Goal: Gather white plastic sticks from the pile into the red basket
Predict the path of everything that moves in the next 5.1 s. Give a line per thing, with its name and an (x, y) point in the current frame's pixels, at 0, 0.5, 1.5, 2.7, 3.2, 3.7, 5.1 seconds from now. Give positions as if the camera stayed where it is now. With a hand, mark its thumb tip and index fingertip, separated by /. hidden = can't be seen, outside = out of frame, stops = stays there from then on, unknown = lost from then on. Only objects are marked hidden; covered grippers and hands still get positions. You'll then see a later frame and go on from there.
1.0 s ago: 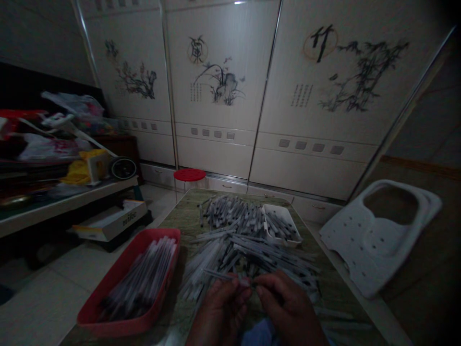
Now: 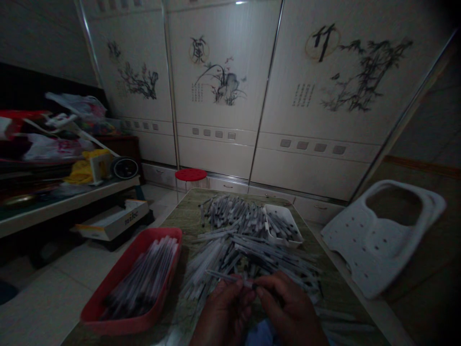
translucent white plastic stick: (230, 279) (230, 279) (232, 282) (237, 286) (236, 287) (236, 286) (240, 285)
left hand: (243, 282)/(238, 280) (245, 282)/(242, 283) (250, 285)/(242, 283) (258, 291)/(253, 291) (259, 294)/(254, 291) (261, 295)/(255, 291) (254, 284)/(257, 289)
right hand: (261, 290)/(253, 290) (261, 289)/(254, 292) (267, 284)/(262, 296) (275, 291)/(275, 316) unknown

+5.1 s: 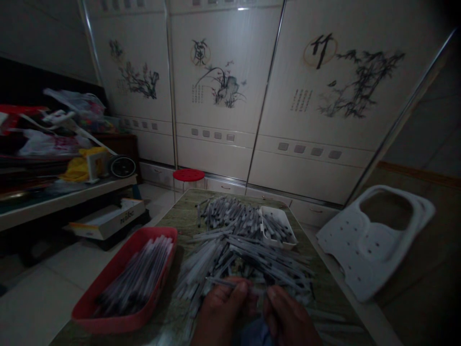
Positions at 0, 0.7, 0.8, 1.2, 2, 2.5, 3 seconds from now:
left hand: (246, 283)/(249, 288) (241, 270)/(241, 271) (241, 275)/(241, 271) (244, 295)/(257, 278) (246, 291)/(252, 295) (249, 293)/(258, 282) (249, 295)/(257, 290)

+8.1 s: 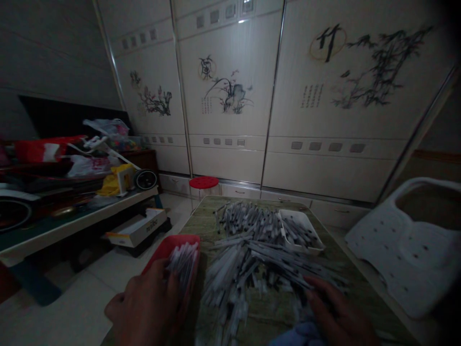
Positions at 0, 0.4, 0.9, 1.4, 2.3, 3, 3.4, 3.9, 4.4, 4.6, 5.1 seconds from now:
bunch of white plastic sticks: (223, 272) (223, 272) (223, 272) (223, 272) (231, 264) (234, 269) (233, 266) (240, 255) (290, 267) (306, 276) (288, 286)
left hand: (173, 267)/(171, 266) (200, 265)/(195, 255) (239, 284)/(239, 279) (236, 287)/(236, 275) (224, 285)/(219, 264) (229, 273)/(223, 262) (232, 269)/(227, 258) (233, 262)/(232, 256) (280, 278)/(278, 255) (296, 292)/(285, 259) (293, 309)/(276, 274)
right hand: (311, 294)/(303, 280) (328, 286)/(321, 284) (324, 291)/(315, 284) (320, 295)/(311, 285) (326, 286)/(319, 280) (377, 297)/(360, 287) (404, 305)/(380, 295) (412, 308)/(387, 297) (410, 306)/(384, 296) (414, 306)/(386, 298) (421, 315)/(392, 305)

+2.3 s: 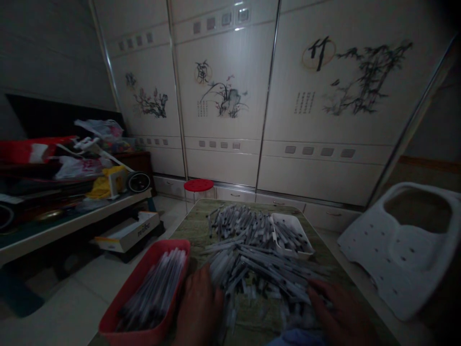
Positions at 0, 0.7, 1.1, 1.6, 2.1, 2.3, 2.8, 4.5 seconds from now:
bunch of white plastic sticks: (218, 271) (221, 274) (220, 270) (225, 259) (273, 270) (286, 279) (268, 286) (268, 286)
left hand: (213, 292)/(209, 270) (219, 279)/(214, 268) (222, 275)/(217, 263) (223, 268)/(222, 262) (269, 284)/(268, 260) (284, 298)/(275, 264) (280, 316)/(265, 280) unknown
right hand: (313, 292)/(307, 285) (361, 302)/(345, 293) (385, 311)/(365, 300) (393, 314)/(371, 303) (391, 311)/(368, 301) (394, 311)/(369, 304) (400, 320)/(374, 311) (386, 326)/(362, 314)

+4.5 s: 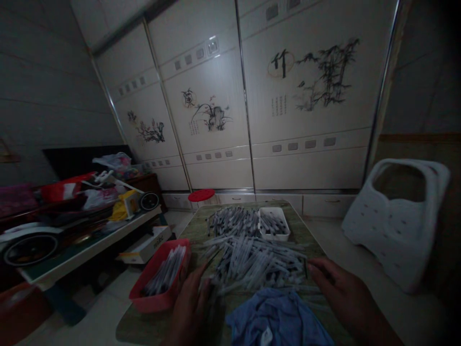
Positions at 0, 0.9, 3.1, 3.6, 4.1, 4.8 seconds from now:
right hand: (310, 267)/(305, 266) (307, 266)/(303, 267) (295, 295)/(293, 288) (295, 290)/(293, 287) (265, 258)/(262, 257) (243, 257)/(246, 256)

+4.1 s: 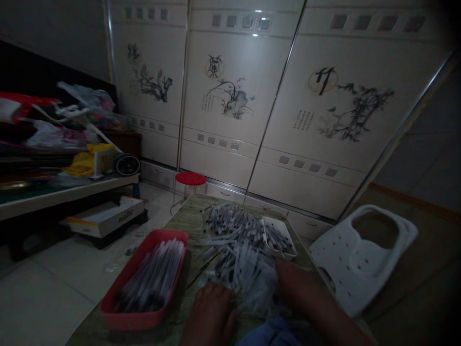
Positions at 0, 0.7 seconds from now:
right hand: (282, 280)/(277, 277) (255, 273)/(256, 271)

